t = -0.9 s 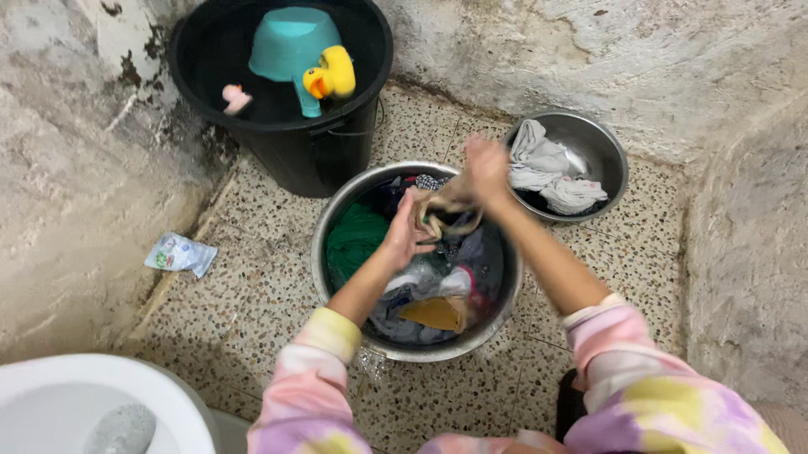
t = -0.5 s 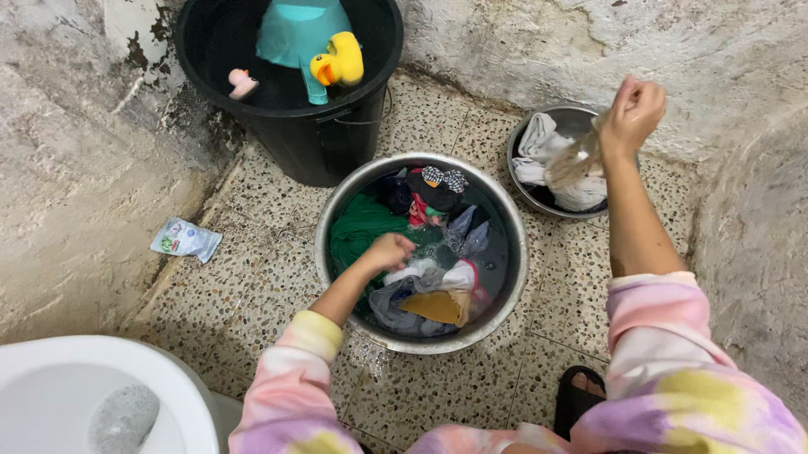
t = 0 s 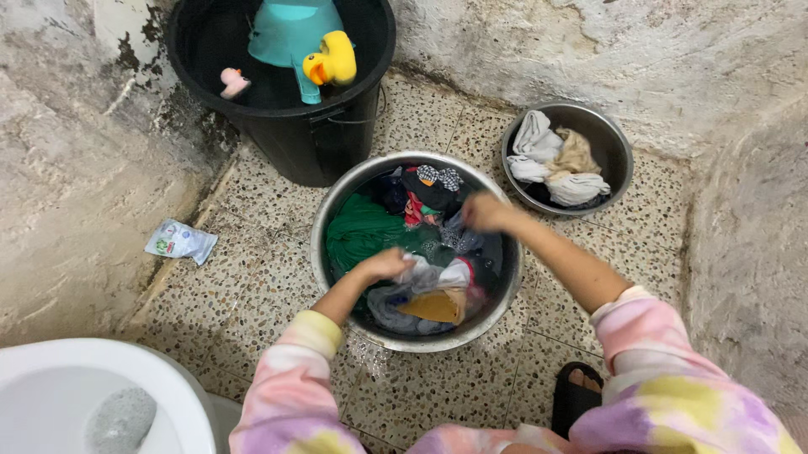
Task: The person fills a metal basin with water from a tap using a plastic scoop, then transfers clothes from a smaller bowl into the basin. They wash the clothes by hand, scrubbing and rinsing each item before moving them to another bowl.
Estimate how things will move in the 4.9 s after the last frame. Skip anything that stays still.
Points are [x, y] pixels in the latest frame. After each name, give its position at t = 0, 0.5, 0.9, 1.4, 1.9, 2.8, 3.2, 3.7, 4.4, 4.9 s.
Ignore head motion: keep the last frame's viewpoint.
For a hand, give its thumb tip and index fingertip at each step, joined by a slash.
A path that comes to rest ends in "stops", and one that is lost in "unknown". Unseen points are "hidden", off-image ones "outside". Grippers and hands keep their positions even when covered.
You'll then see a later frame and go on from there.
white garment with pink trim: [436, 272] [410, 203] [419, 223] [423, 264] [422, 266] [399, 231] [406, 245] [424, 228] [583, 184] [583, 184]
grey and blue garment: [395, 309] [395, 309] [395, 309] [395, 309] [395, 309] [395, 309] [395, 309] [395, 309] [413, 326] hidden
left hand: [416, 267]/[408, 267] [408, 202]/[403, 159] [365, 240]/[366, 224] [423, 296]/[418, 262] [418, 272]/[417, 262] [377, 201]/[398, 195] [391, 221]/[405, 222] [403, 224]/[414, 222] [406, 266]/[408, 268] [391, 188]/[396, 177]
right hand: [468, 223]/[467, 220] [429, 196]/[436, 162] [470, 208]/[445, 201] [439, 285]/[427, 271] [428, 274]/[420, 264] [382, 269]/[379, 233] [379, 246]/[394, 247] [419, 210]/[419, 208] [474, 201]/[473, 190] [435, 195]/[430, 198]

